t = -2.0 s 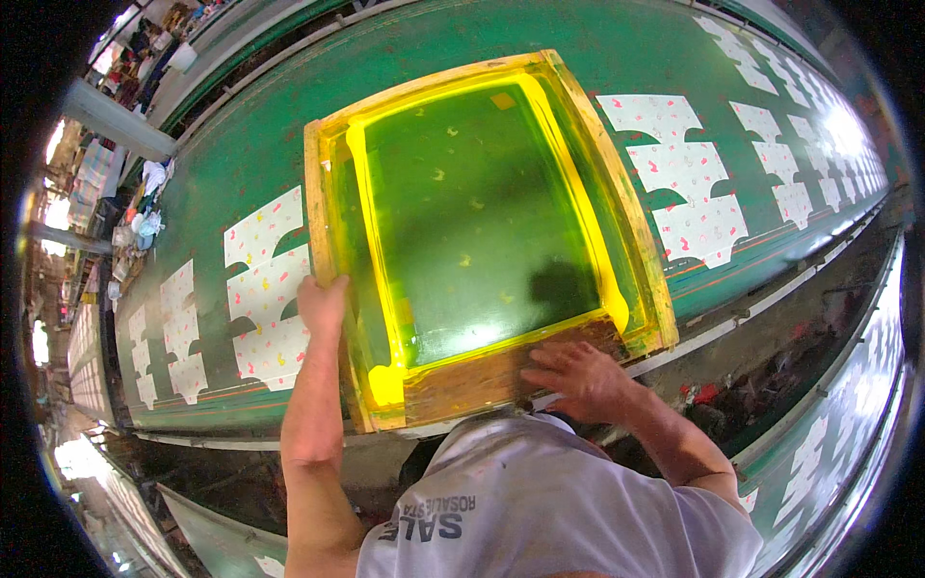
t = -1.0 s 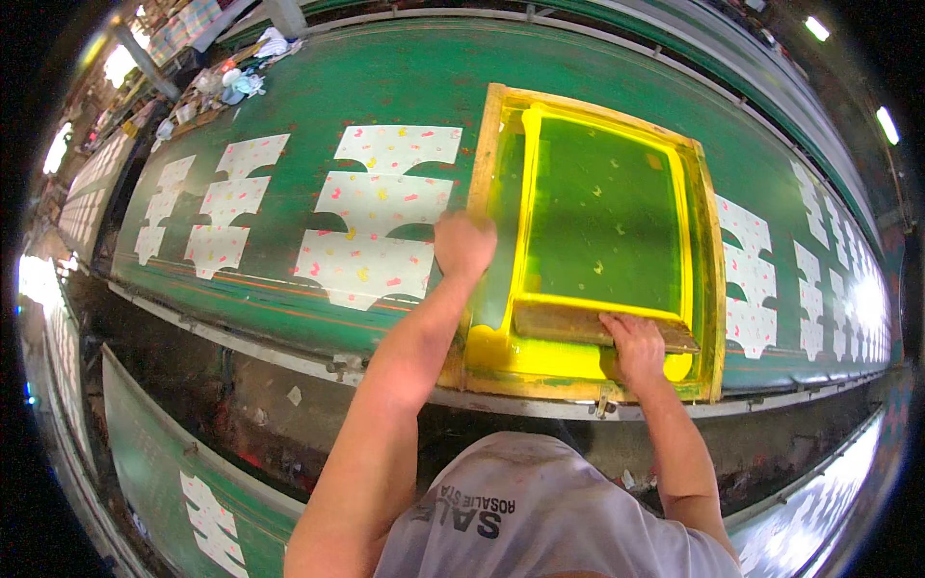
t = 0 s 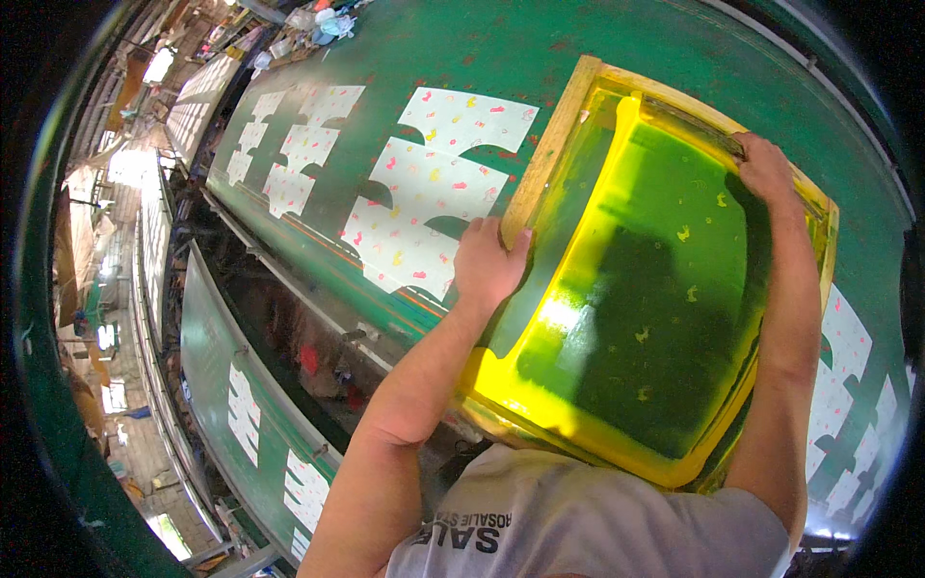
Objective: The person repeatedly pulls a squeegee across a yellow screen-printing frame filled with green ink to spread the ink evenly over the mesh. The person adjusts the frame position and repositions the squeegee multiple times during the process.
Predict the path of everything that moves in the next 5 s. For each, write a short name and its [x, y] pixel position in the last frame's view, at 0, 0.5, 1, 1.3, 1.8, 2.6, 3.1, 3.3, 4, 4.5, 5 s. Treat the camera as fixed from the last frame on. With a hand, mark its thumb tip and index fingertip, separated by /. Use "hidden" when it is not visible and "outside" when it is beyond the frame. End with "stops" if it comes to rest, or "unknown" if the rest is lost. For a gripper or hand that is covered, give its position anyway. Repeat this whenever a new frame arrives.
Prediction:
wooden screen-printing frame: [658, 282] [665, 292] [669, 297] [675, 294] [671, 318] [687, 319] [780, 372] [805, 393] [815, 410] [795, 399] [807, 414]
wooden squeegee: [730, 149] [685, 298] [599, 433] [587, 444] [586, 429] [589, 443] [695, 488] [728, 505] [745, 513] stops
left hand: [524, 233]/[499, 230] [532, 229]/[512, 205] [541, 229]/[515, 214] [539, 220]/[505, 211] [527, 214]/[491, 211] [503, 220]/[493, 205] [644, 276]/[632, 264] [701, 325]/[694, 312] [731, 348]/[717, 350] [742, 349]/[735, 325] [755, 360]/[754, 343]
right hand: [739, 160]/[734, 139] [696, 313]/[689, 290] [586, 448]/[605, 426] [562, 466]/[593, 440] [723, 451]/[752, 437] [751, 441]/[782, 416] [808, 463]/[830, 442] [817, 477]/[839, 458] [819, 484]/[842, 469] [761, 530]/[765, 513] [753, 520]/[758, 501]

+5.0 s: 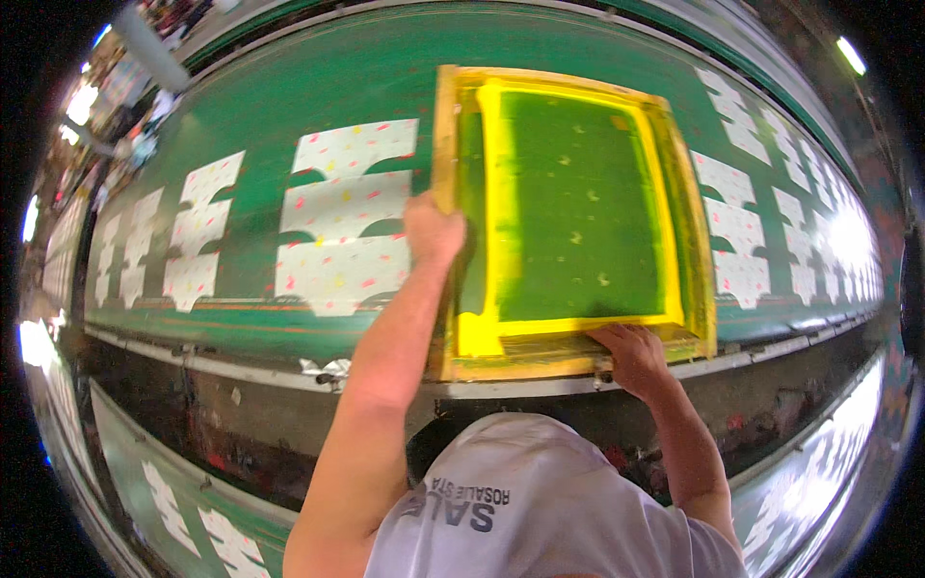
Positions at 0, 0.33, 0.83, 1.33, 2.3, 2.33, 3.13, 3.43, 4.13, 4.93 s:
wooden screen-printing frame: [571, 220] [568, 209] [559, 206] [558, 200] [575, 217] [576, 216] [589, 213] [585, 214] [654, 214] [733, 234]
wooden squeegee: [593, 344] [588, 287] [572, 133] [561, 95] [589, 335] [589, 336] [569, 346] [577, 351] [645, 336] [739, 335]
left hand: [453, 209]/[443, 198] [455, 205]/[433, 197] [424, 205]/[419, 217] [422, 210]/[418, 213] [457, 210]/[428, 208] [456, 209]/[427, 209] [425, 202]/[400, 215] [420, 215]/[402, 217] [483, 198]/[464, 196] [637, 220]/[630, 221]
right hand: [610, 352]/[592, 329] [601, 293]/[583, 275] [588, 134]/[566, 119] [574, 99]/[563, 86] [588, 348]/[583, 324] [583, 355]/[582, 328] [677, 298]/[696, 268] [684, 289]/[698, 256] [738, 277]/[744, 249] [782, 290]/[787, 267]

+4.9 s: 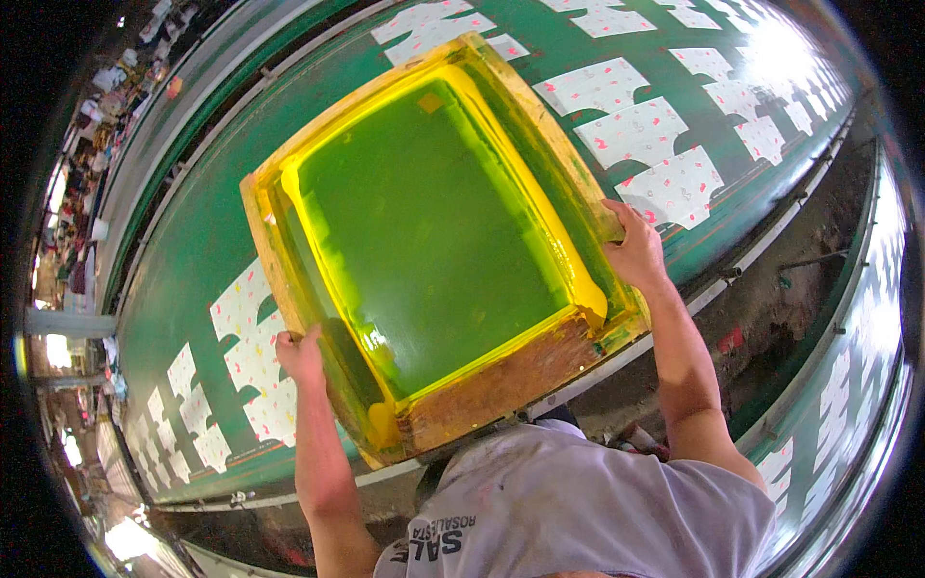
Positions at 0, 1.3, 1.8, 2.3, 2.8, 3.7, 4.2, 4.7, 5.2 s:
wooden screen-printing frame: [434, 249] [442, 267] [435, 279] [431, 272] [420, 257] [443, 267] [451, 253] [451, 248] [445, 255]
wooden squeegee: [503, 384] [494, 363] [501, 362] [401, 197] [361, 132] [480, 322] [500, 384] stops
left hand: [314, 326]/[300, 338] [332, 319]/[306, 307] [326, 309]/[306, 308] [310, 326]/[303, 325] [308, 336]/[302, 338] [330, 307]/[314, 320] [320, 306]/[309, 323] [323, 326]/[312, 341] [333, 337]/[321, 351]
right hand: [612, 245]/[606, 201] [511, 371]/[484, 361] [516, 370]/[486, 357] [426, 197]/[396, 191] [386, 123]/[366, 119] [493, 321]/[477, 315] [501, 412]/[493, 374] [605, 264]/[607, 228] [604, 240]/[604, 198]

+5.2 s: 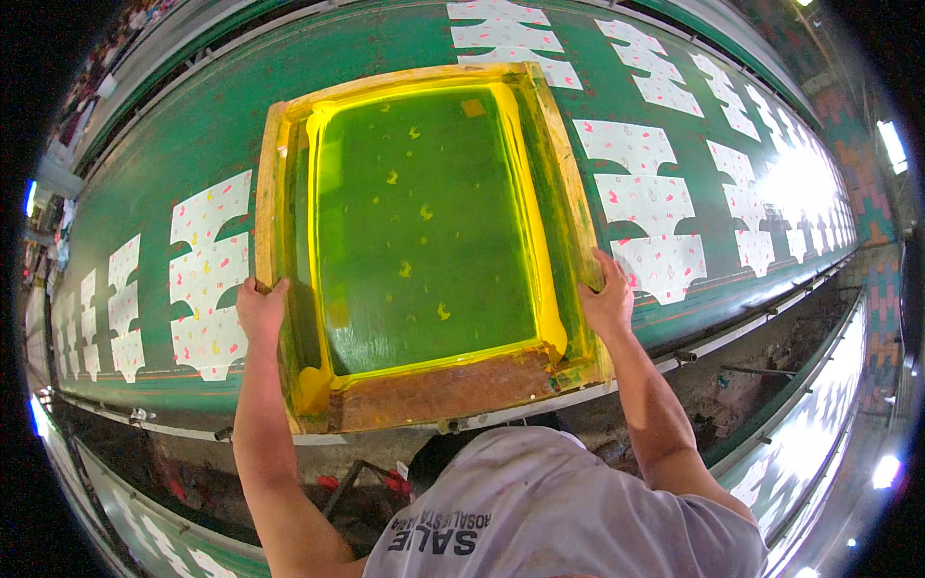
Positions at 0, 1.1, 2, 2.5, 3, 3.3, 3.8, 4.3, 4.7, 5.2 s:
wooden screen-printing frame: [426, 243] [621, 210] [610, 220] [626, 231] [631, 239] [627, 230] [621, 222] [622, 214] [629, 224] [631, 229]
wooden squeegee: [441, 393] [657, 337] [671, 334] [669, 321] [675, 336] [668, 279] [624, 128] [608, 95] [635, 164] [668, 307]
left hand: [284, 282]/[266, 292] [472, 247]/[456, 255] [507, 243]/[482, 247] [526, 226]/[501, 232] [526, 214]/[502, 221] [511, 223]/[499, 227] [508, 233]/[499, 243] [513, 232]/[501, 244] [525, 222]/[494, 220] [529, 223]/[497, 223]
right hand: [582, 286]/[597, 247] [714, 259]/[719, 234] [703, 323]/[701, 292] [674, 325]/[658, 314] [682, 339]/[668, 324] [669, 285]/[657, 268] [624, 131]/[609, 117] [616, 100]/[601, 85] [640, 170]/[623, 161] [670, 310]/[656, 299]

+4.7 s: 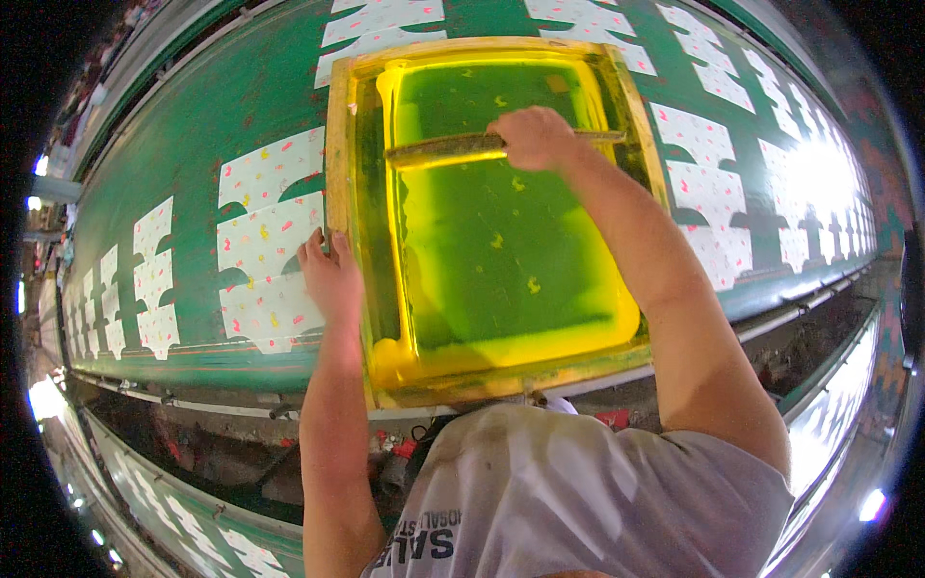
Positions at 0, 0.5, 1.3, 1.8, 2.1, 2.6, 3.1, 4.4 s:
wooden screen-printing frame: [494, 220] [505, 224] [524, 210] [513, 214] [523, 207] [624, 195] [695, 201] [686, 214]
wooden squeegee: [506, 143] [530, 327] [517, 353] [520, 364] [526, 366] [631, 337] [708, 322] [723, 306]
left hand: [339, 233]/[320, 231] [363, 229]/[335, 230] [340, 228]/[316, 245] [347, 245]/[325, 255] [341, 247]/[324, 254] [436, 212]/[415, 220] [579, 216]/[554, 217] [604, 228]/[577, 212]
right hand: [514, 150]/[497, 140] [536, 331]/[519, 315] [636, 305]/[649, 280] [648, 271]/[667, 232] [663, 270]/[675, 231] [728, 255]/[736, 224] [764, 257]/[768, 234] [723, 311]/[711, 295]

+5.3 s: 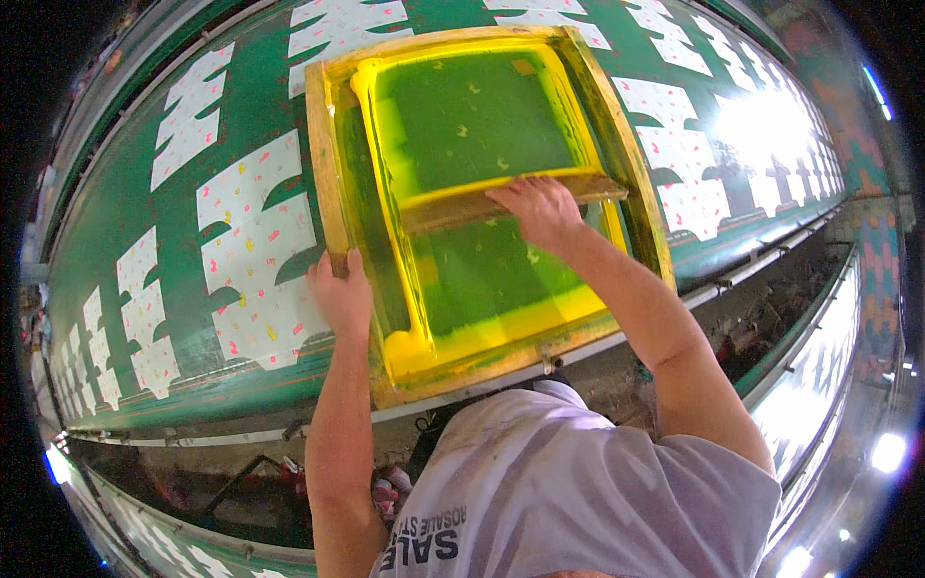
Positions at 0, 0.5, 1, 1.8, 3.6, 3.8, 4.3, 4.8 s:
wooden screen-printing frame: [480, 210] [479, 188] [477, 188] [494, 206] [536, 182] [587, 162] [664, 161] [674, 163]
wooden squeegee: [515, 199] [467, 64] [466, 60] [538, 288] [554, 331] [611, 300] [694, 276] [703, 268]
left hand: [354, 254]/[330, 252] [347, 260]/[327, 257] [347, 264]/[327, 266] [354, 240]/[323, 243] [344, 262]/[326, 266] [406, 229]/[387, 230] [561, 206]/[544, 208] [575, 204]/[554, 206]
right hand: [520, 211]/[491, 192] [472, 70]/[447, 57] [468, 62]/[455, 53] [540, 292]/[523, 284] [663, 224]/[666, 188] [695, 208]/[699, 177] [738, 206]/[741, 184] [741, 205]/[744, 184]

